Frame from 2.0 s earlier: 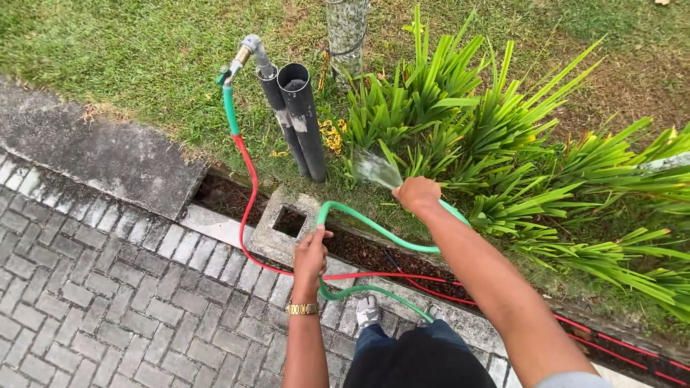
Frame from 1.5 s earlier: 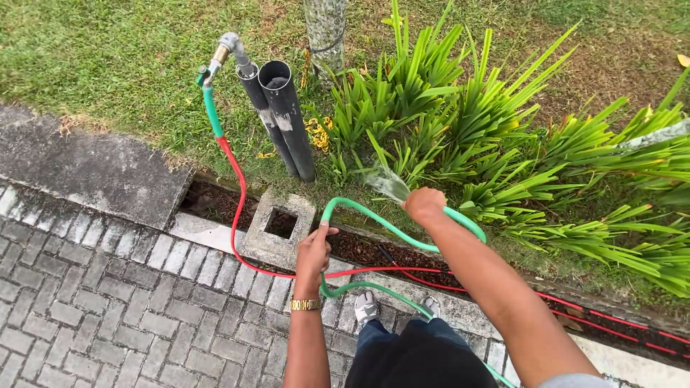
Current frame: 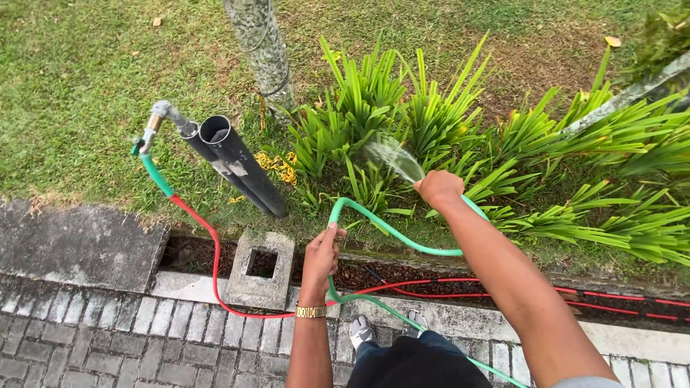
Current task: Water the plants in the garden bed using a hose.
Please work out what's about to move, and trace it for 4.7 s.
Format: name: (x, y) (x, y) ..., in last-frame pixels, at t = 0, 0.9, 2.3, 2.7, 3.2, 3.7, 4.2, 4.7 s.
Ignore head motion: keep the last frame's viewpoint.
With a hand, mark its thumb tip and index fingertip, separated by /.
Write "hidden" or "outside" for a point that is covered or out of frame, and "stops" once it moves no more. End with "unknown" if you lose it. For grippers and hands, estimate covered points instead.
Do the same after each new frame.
green garden hose: (383, 224) (450, 221) (482, 234) (463, 242) (460, 231) (457, 239) (463, 235) (458, 243)
left hand: (332, 227)/(346, 235) (404, 227)/(415, 237) (433, 221)/(441, 235) (418, 233)/(426, 248) stops
right hand: (413, 184)/(432, 187) (471, 188)/(489, 187) (503, 215)/(522, 217) (489, 221)/(509, 222) (480, 212)/(499, 216) (486, 213)/(501, 218) (483, 217)/(500, 223) (485, 223)/(504, 225)

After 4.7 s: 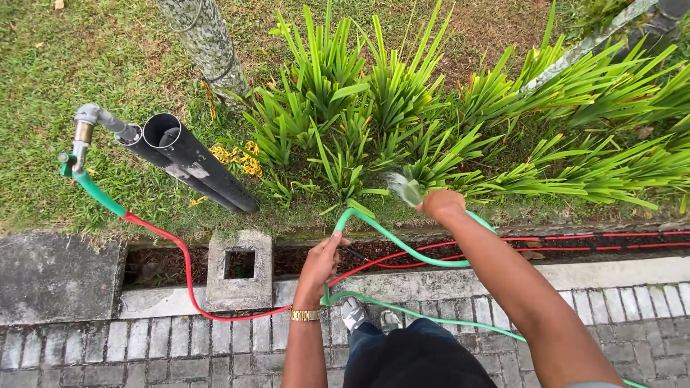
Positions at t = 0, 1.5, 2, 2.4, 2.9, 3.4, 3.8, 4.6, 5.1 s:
green garden hose: (388, 234) (448, 255) (501, 269) (541, 282) (550, 283) (583, 258) (580, 246) (556, 239) (522, 224)
left hand: (336, 235)/(349, 245) (405, 241)/(413, 256) (477, 248)/(479, 263) (520, 258)/(516, 273) (533, 250)/(529, 265) (554, 225)/(552, 240) (554, 215)/(553, 229) (515, 220)/(519, 231) (469, 215)/(477, 226)
right hand: (417, 208)/(435, 206) (484, 245)/(501, 251) (538, 257)/(552, 261) (586, 273)/(602, 281) (618, 271)/(636, 281) (662, 230)/(673, 243) (681, 206)/outside (613, 197)/(630, 203) (579, 174)/(598, 178)

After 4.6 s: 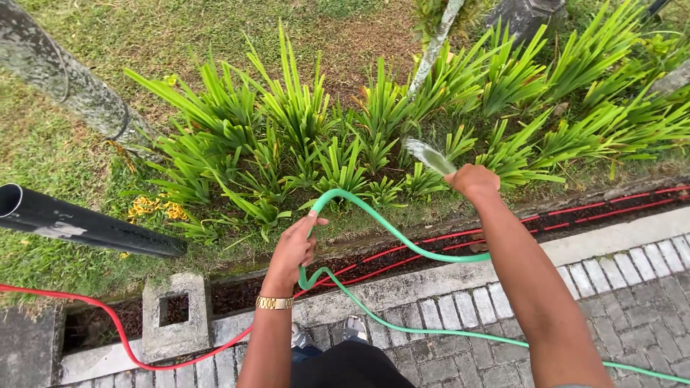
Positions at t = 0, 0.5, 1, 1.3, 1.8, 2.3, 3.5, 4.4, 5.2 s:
green garden hose: (386, 224) (352, 216) (340, 212) (333, 205) (316, 213) (305, 208) (259, 219) (244, 221) (240, 218)
left hand: (311, 214)/(327, 224) (269, 218)/(288, 227) (256, 219)/(277, 226) (248, 216)/(269, 222) (226, 219)/(249, 225) (215, 219)/(239, 225) (170, 238)/(196, 238) (154, 248)/(182, 247) (151, 248)/(179, 246)
right hand: (445, 176)/(465, 179) (410, 162)/(432, 162) (398, 150)/(421, 151) (385, 145)/(409, 142) (367, 149)/(392, 149) (357, 155)/(380, 149) (292, 161)/(315, 152) (282, 162)/(302, 153) (265, 143)/(289, 137)

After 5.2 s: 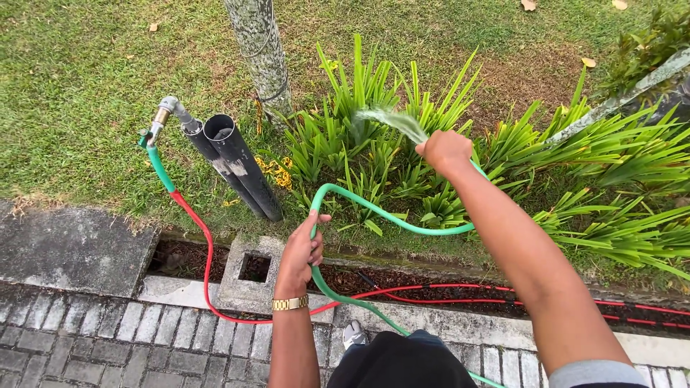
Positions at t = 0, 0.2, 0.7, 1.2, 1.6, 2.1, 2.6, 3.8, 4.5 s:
green garden hose: (379, 211) (381, 207) (385, 205) (383, 206) (380, 206) (365, 207) (340, 205) (330, 212) (324, 215)
left hand: (311, 213)/(330, 219) (312, 212)/(331, 219) (315, 211)/(334, 219) (313, 212)/(332, 220) (309, 215)/(328, 221) (294, 219)/(313, 224) (269, 227)/(290, 231) (261, 234)/(283, 236) (257, 243)/(279, 244)
right hand: (416, 149)/(437, 151) (423, 136)/(446, 136) (424, 136)/(448, 134) (423, 134)/(448, 135) (419, 138)/(446, 135) (394, 144)/(417, 139) (370, 141)/(394, 135) (349, 150)/(370, 138) (342, 159)/(362, 150)

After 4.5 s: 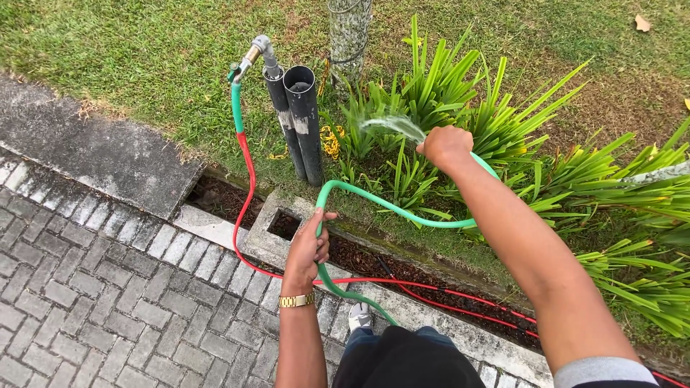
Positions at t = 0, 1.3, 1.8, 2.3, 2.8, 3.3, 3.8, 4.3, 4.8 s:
green garden hose: (384, 203) (366, 221) (367, 233) (392, 250) (427, 267) (462, 281) (495, 297) (539, 331) (585, 367)
left hand: (317, 210)/(336, 218) (306, 229)/(324, 234) (312, 241)/(329, 247) (338, 258)/(353, 265) (377, 269)/(389, 278) (419, 272)/(427, 282) (464, 276)/(468, 288) (512, 294)/(513, 309) (564, 318)/(560, 334)
right hand: (415, 151)/(438, 148) (383, 195)/(404, 191) (385, 216)/(404, 212) (412, 233)/(429, 230) (447, 252)/(462, 252) (476, 271)/(493, 275) (517, 299)/(532, 303) (572, 340)/(587, 347) (634, 387)/outside

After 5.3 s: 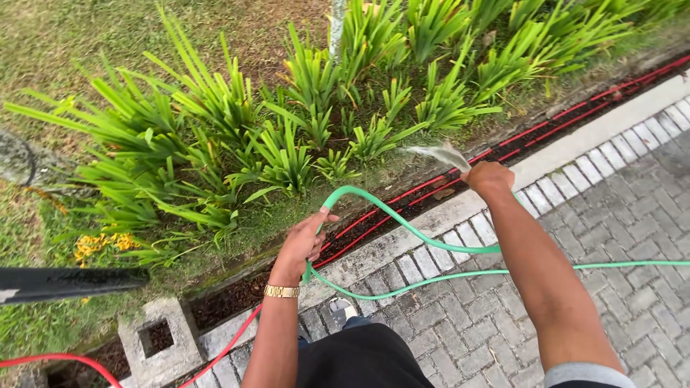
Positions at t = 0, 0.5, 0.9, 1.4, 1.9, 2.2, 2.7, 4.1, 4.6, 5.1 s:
green garden hose: (396, 216) (414, 220) (405, 226) (402, 223) (393, 224) (393, 224) (390, 226) (345, 266) (370, 278) (449, 244)
left hand: (323, 209)/(338, 220) (342, 206)/(356, 219) (342, 208)/(356, 219) (344, 207)/(357, 220) (345, 207)/(358, 219) (344, 208)/(358, 220) (340, 209)/(353, 221) (298, 247)/(313, 255) (345, 250)/(358, 262) (432, 210)/(440, 225)
right hand: (460, 176)/(481, 174) (472, 180)/(493, 180) (462, 186)/(480, 189) (453, 192)/(471, 196) (442, 197)/(459, 203) (443, 191)/(459, 198) (432, 183)/(447, 190) (456, 235)/(436, 247) (493, 242)/(467, 252) (580, 203)/(545, 219)

